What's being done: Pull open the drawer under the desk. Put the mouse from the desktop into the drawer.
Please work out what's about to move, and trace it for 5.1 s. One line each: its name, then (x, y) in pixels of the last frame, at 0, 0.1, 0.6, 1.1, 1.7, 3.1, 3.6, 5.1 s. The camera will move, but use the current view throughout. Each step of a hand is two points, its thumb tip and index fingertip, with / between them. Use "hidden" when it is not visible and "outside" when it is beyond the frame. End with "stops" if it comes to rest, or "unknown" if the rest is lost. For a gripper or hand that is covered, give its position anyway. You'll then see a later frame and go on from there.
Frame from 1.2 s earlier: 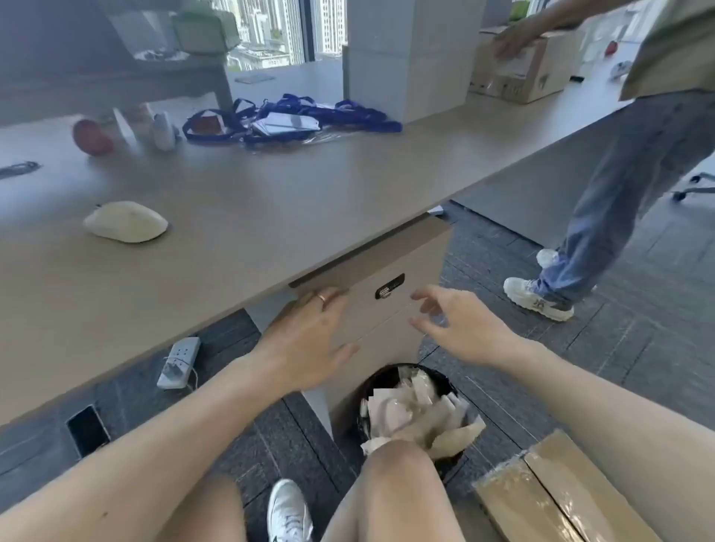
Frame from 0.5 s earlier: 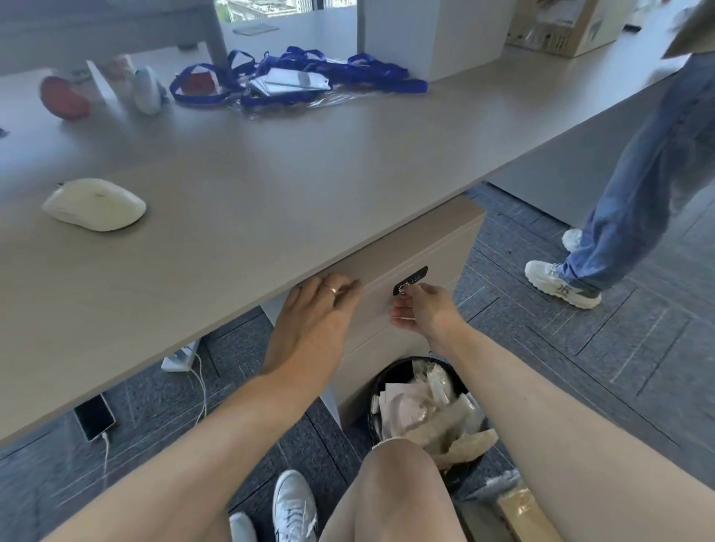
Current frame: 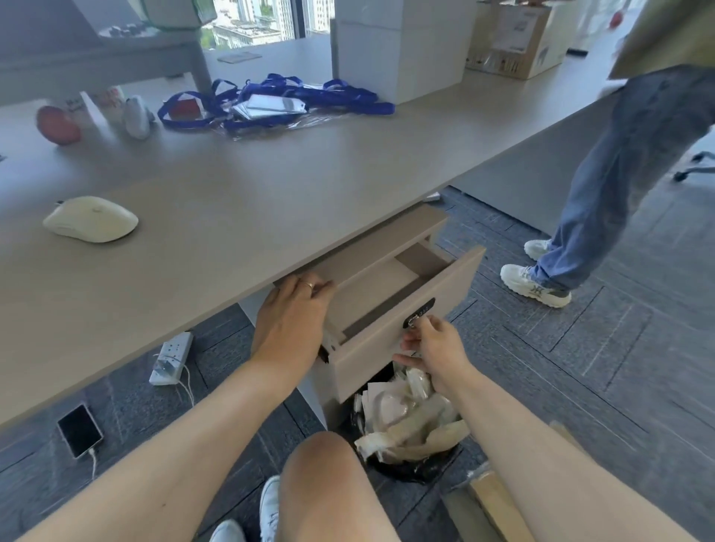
beige drawer with black lock: (404, 315) (416, 329) (458, 373) (459, 372) (441, 363) stops
cream white computer mouse: (92, 219) (92, 219) (92, 219) (92, 219) (92, 219) (175, 185) (442, 208) (387, 323)
left hand: (295, 320)/(331, 279) (305, 324)/(329, 279) (371, 356)/(332, 282) (370, 359)/(333, 282) (40, 277)/(34, 216) (69, 266)/(74, 226) (312, 298)/(302, 238) (362, 349)/(335, 262)
right hand: (415, 321)/(409, 329) (429, 334)/(422, 343) (488, 384)/(476, 394) (488, 385)/(476, 396) (251, 235)/(269, 205) (192, 204)/(174, 173) (448, 228)/(432, 190) (393, 340)/(388, 308)

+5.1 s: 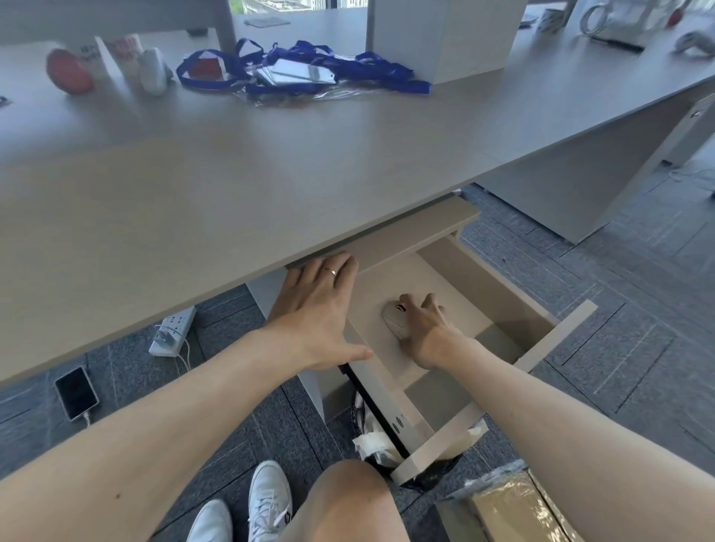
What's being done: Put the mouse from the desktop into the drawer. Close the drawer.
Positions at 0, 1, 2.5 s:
beige drawer with black lock: (475, 386) (477, 379) (391, 282)
cream white computer mouse: (402, 321) (423, 348) hidden
left hand: (376, 347)/(354, 248) (380, 354)/(345, 275) (305, 311)/(343, 276)
right hand: (406, 339)/(403, 304) (498, 361)/(513, 355) (402, 274)/(413, 258)

